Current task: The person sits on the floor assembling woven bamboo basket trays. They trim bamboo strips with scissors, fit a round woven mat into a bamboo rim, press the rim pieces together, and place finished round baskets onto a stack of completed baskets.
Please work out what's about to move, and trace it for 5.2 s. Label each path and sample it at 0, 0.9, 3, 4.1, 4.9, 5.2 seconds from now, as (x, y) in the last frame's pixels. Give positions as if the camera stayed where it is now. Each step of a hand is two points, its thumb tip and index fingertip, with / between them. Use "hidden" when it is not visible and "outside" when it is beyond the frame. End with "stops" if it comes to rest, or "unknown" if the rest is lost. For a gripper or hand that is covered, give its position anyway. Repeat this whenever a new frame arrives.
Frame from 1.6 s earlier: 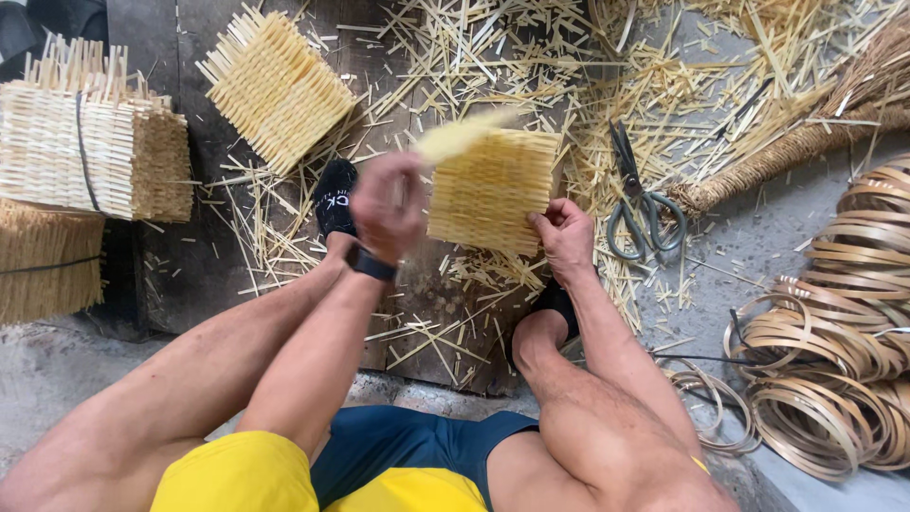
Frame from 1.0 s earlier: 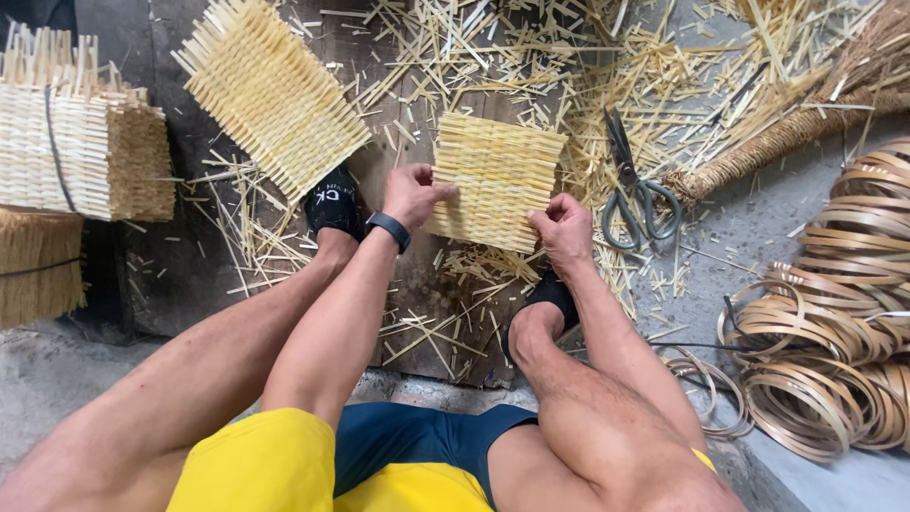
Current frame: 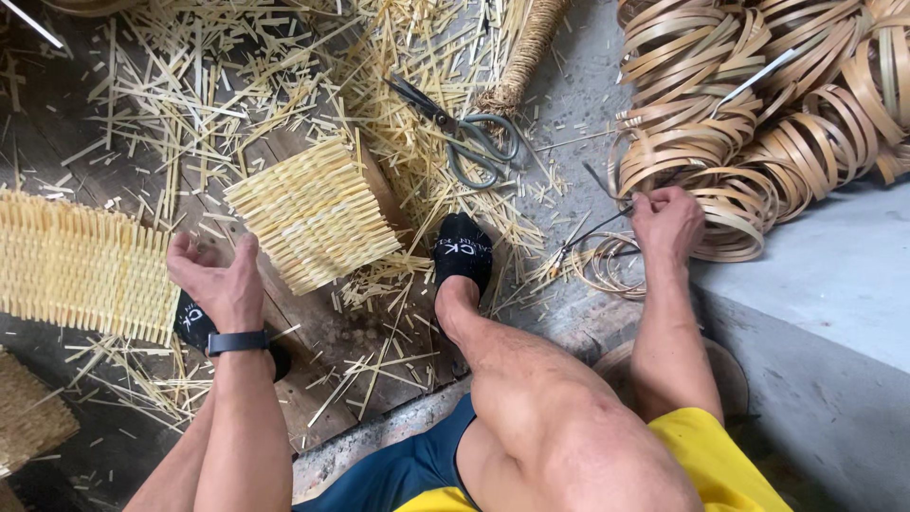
bamboo rim ring: hidden hidden hidden (391, 217) (372, 287) (272, 189)
bunch of bamboo rings: (692, 202) (662, 195) hidden hidden (571, 104) (571, 104)
thin bamboo ring: hidden (545, 112) (425, 70) stops
left hand: (249, 235)/(181, 231) (268, 236)/(209, 221) (276, 263)/(247, 249) (326, 192)/(362, 167) (205, 160)/(301, 216) (165, 166)/(227, 145)
right hand: (640, 196)/(657, 199) (660, 132)/(671, 127) unknown

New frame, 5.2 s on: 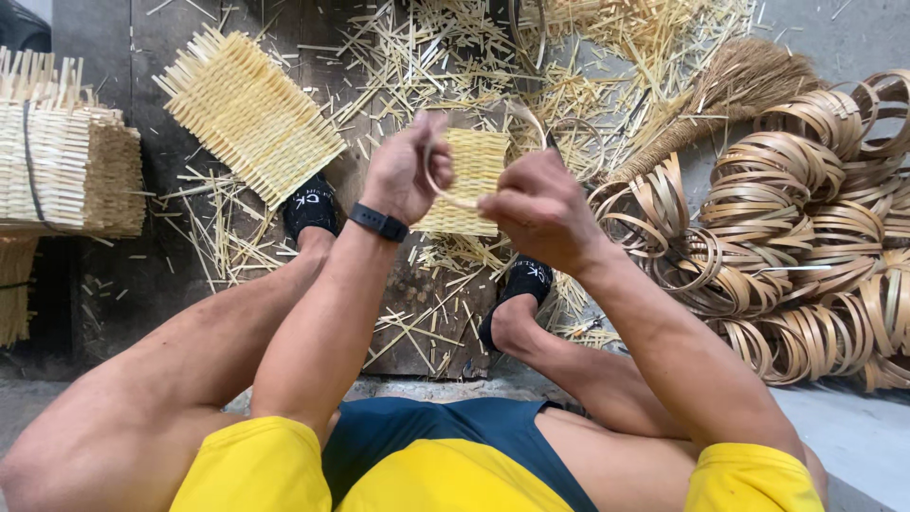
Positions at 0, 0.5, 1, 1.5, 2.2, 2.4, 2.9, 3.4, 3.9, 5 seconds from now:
bamboo rim ring: (485, 156) (485, 180) (490, 168) (468, 170) (449, 191) (448, 190) (450, 194) (452, 196) stops
left hand: (415, 106)/(446, 118) (447, 121)/(445, 143) (427, 119)/(439, 152) (421, 153)/(423, 151) (411, 184)/(407, 178) (410, 181)/(406, 174) (414, 182)/(411, 170) (415, 181)/(413, 174) (463, 164)/(468, 151) (460, 163)/(459, 162)
right hand: (480, 209)/(493, 203) (530, 121)/(544, 154) (555, 124)/(547, 163) (515, 165)/(516, 163) (487, 187)/(488, 181) (485, 187)/(487, 178) (487, 190)/(491, 180) (487, 189)/(492, 182) (444, 234)/(440, 248) (479, 205)/(479, 217)

